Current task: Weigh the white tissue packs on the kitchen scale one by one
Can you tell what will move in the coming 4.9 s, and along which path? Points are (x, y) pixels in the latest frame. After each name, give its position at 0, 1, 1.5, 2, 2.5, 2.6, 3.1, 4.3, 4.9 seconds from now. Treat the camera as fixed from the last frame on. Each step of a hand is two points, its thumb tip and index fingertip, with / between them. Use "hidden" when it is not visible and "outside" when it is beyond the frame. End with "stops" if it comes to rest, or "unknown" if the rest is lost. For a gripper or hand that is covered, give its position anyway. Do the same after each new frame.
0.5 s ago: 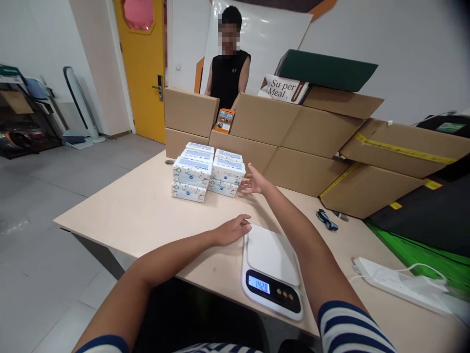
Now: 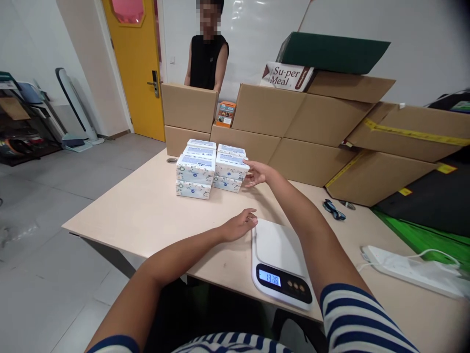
white tissue pack: (231, 167) (269, 181) (292, 221) (294, 227) (296, 233) (296, 234) (297, 232) (294, 232) (293, 194)
left hand: (259, 220)/(257, 210) (251, 208)/(241, 192) unknown
right hand: (242, 161)/(243, 170) (281, 180)/(277, 182) (308, 230)/(313, 204) unknown

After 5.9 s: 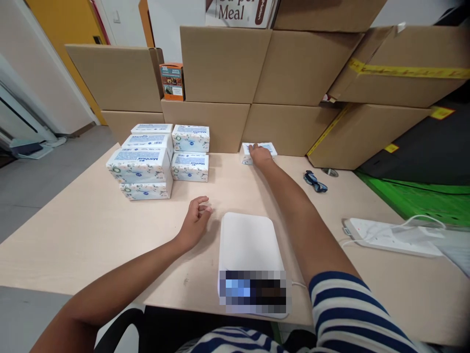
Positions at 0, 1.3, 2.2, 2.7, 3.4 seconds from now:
white tissue pack: (139, 166) (139, 166) (139, 165) (266, 241) (264, 235)
right hand: (249, 162)/(249, 147) (215, 147)/(215, 145) (155, 179)/(147, 151) (279, 280)/(268, 217) (286, 271)/(277, 209)

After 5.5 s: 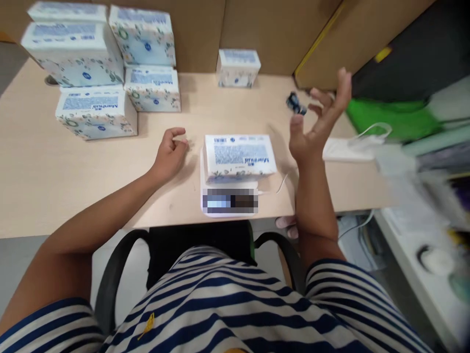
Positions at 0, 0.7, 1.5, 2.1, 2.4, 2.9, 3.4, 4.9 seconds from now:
white tissue pack: (239, 158) (239, 123) (228, 90) (231, 89) (232, 89) (233, 88) (233, 89) (241, 88)
white tissue pack: (97, 113) (97, 113) (97, 113) (97, 113) (97, 113) (97, 113) (97, 113) (99, 126)
right hand: (292, 128)/(328, 77) (233, 142)/(218, 103) (228, 102)/(222, 88) (232, 99)/(227, 91) (235, 99)/(229, 91) (238, 99)/(230, 90) (237, 102)/(227, 85) (109, 151)/(96, 112)

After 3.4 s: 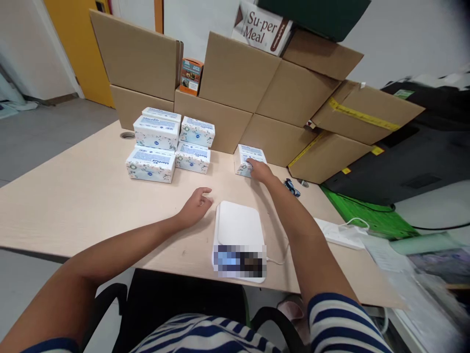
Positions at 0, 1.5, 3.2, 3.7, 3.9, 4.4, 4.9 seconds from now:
white tissue pack: (151, 164) (152, 168) hidden (256, 220) stops
left hand: (212, 199)/(210, 192) (214, 207)/(217, 200) unknown
right hand: (253, 174)/(246, 161) (151, 187)/(154, 159) (289, 194)/(295, 175) (279, 198)/(282, 177) (290, 201)/(286, 181) (303, 203)/(283, 183) (282, 197)/(278, 179)

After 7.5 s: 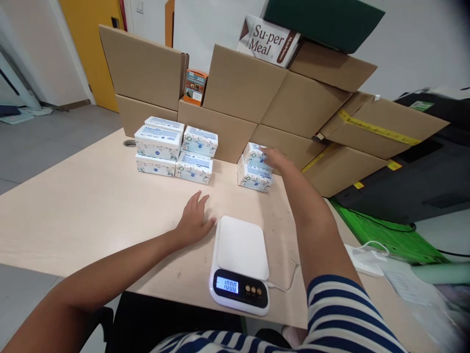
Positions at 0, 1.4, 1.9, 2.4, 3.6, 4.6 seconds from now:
white tissue pack: (200, 141) (201, 145) (202, 146) (220, 141) (259, 234) (260, 235)
left hand: (213, 218)/(207, 197) (217, 225)/(211, 201) (219, 225)/(212, 204) (216, 222)/(211, 203) (225, 234)/(219, 225) (220, 216)/(209, 220)
right hand: (262, 162)/(258, 149) (199, 157)/(209, 133) (205, 155)/(209, 143) (232, 160)/(245, 141) (275, 274)/(274, 215) (319, 239)/(323, 202)

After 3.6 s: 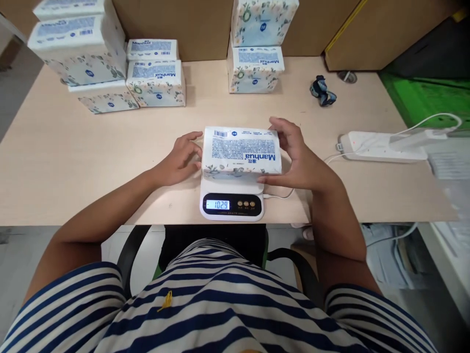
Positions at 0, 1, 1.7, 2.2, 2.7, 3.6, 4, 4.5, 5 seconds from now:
white tissue pack: (241, 153) (242, 154) (242, 154) (226, 156) (270, 45) (249, 47) (244, 38) (237, 48) (237, 48)
white tissue pack: (156, 84) (156, 84) (156, 84) (156, 84) (156, 84) (156, 84) (156, 84) (157, 98) (162, 103)
left hand: (206, 164)/(201, 156) (194, 146)/(186, 154) (191, 145)/(185, 154) (186, 147)/(185, 156) (186, 147)/(186, 153) (188, 150)/(188, 157) (188, 150)/(188, 155) (187, 148)/(188, 149) (186, 148)/(188, 148)
right hand: (258, 190)/(262, 122) (321, 137)/(343, 74) (299, 154)/(315, 86) (234, 183)/(236, 140) (280, 38)/(288, 18) (265, 60)/(257, 42) (243, 63)/(245, 30) (168, 113)/(164, 80) (179, 123)/(170, 85)

